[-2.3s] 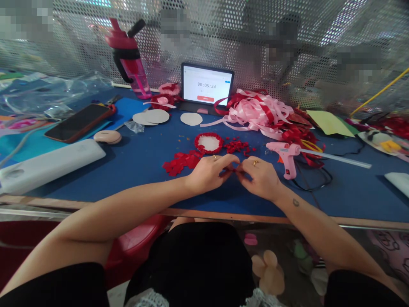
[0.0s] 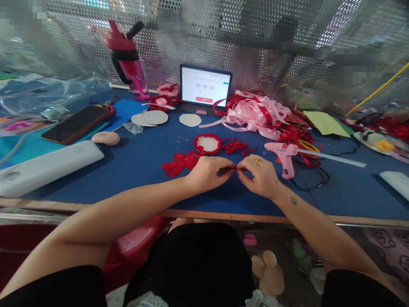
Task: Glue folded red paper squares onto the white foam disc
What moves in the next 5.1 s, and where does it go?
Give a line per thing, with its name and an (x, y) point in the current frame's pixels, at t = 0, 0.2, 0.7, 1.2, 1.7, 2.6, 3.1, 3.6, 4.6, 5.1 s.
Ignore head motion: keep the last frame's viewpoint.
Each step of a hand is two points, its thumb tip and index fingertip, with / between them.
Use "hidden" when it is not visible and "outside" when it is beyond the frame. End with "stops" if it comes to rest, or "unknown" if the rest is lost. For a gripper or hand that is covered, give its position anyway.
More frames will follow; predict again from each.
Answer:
left hand: (230, 170)/(234, 170) (229, 171)/(233, 170) (230, 171)/(233, 172) (230, 173)/(229, 177) (230, 173)/(230, 176) (229, 174)/(227, 179) (228, 175)/(229, 178) (229, 176)/(227, 182) (230, 174)/(232, 175) (230, 177)/(228, 183)
right hand: (240, 171)/(238, 172) (240, 171)/(238, 172) (240, 171)/(237, 172) (238, 174)/(239, 176) (237, 173)/(238, 176) (236, 175)/(236, 179) (237, 174)/(237, 178) (237, 177)/(237, 181) (240, 174)/(240, 176) (237, 178)/(238, 181)

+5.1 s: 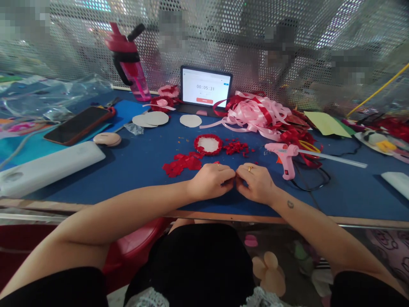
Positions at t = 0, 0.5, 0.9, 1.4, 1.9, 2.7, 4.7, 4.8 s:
small folded red paper square: (237, 170) (237, 169) (237, 167) (250, 153) (251, 155) (242, 164) (242, 170) (241, 170)
left hand: (230, 178)/(228, 183) (232, 173)/(234, 175) (232, 170)/(236, 170) (223, 159)/(231, 155) (208, 141)/(215, 142) (216, 161)/(217, 163) (235, 187)/(241, 176) (235, 187)/(241, 177)
right hand: (237, 178)/(239, 182) (240, 173)/(241, 175) (240, 171)/(239, 172) (252, 152)/(256, 156) (254, 156)/(251, 155) (241, 163)/(245, 166) (389, 291)/(348, 263) (332, 219)/(334, 228)

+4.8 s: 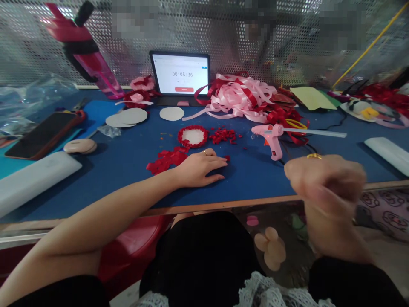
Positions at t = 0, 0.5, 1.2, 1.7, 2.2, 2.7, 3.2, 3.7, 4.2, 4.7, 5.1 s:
pink hot glue gun: (270, 136) (270, 135) (264, 151) (257, 155) (256, 156) (248, 149) (242, 142) (259, 121) (263, 130) stops
right hand: (307, 196)/(312, 203) (270, 152)/(274, 149) (262, 162)/(262, 166) (257, 168)/(259, 170) (258, 169)/(256, 168) (250, 161)/(260, 164) (248, 154)/(262, 158) (261, 136)/(267, 141) (258, 136)/(260, 141) (247, 158)/(248, 157) (231, 159)/(232, 159)

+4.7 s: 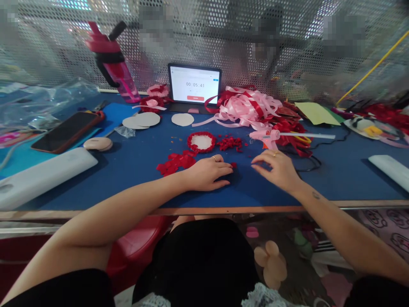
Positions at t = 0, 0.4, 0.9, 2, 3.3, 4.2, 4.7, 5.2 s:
left hand: (229, 183)/(234, 173) (228, 183)/(234, 174) (222, 163)/(219, 160) (226, 168)/(227, 166) (227, 166)/(229, 167) (227, 167)/(230, 167) (227, 166)/(233, 160) (225, 165)/(234, 157)
right hand: (254, 165)/(254, 164) (237, 166)/(239, 166) (237, 159)/(236, 159) (237, 168)/(235, 169) (234, 164)/(233, 164) (233, 164)/(233, 166) (233, 166)/(234, 168) (233, 168)/(229, 169)

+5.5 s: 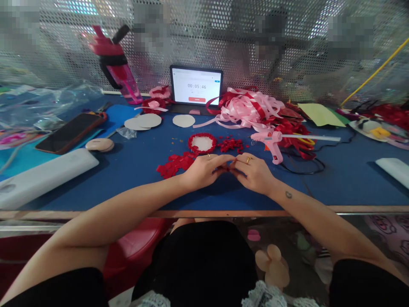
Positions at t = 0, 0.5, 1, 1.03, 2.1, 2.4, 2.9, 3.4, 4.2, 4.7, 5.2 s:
left hand: (226, 168)/(234, 160) (223, 170)/(234, 160) (224, 169)/(227, 169) (224, 169)/(227, 170) (224, 172)/(224, 177) (226, 172)/(224, 177) (226, 169)/(229, 171) (225, 173)/(226, 177) (227, 175)/(223, 180) (227, 172)/(225, 176) (226, 170)/(228, 171)
right hand: (234, 170)/(230, 171) (233, 171)/(229, 171) (233, 170)/(229, 170) (233, 170)/(229, 170) (232, 173)/(232, 175) (232, 173)/(233, 176) (234, 170)/(233, 171) (234, 174)/(234, 178) (232, 175)/(232, 179) (233, 173)/(232, 176) (234, 170)/(232, 173)

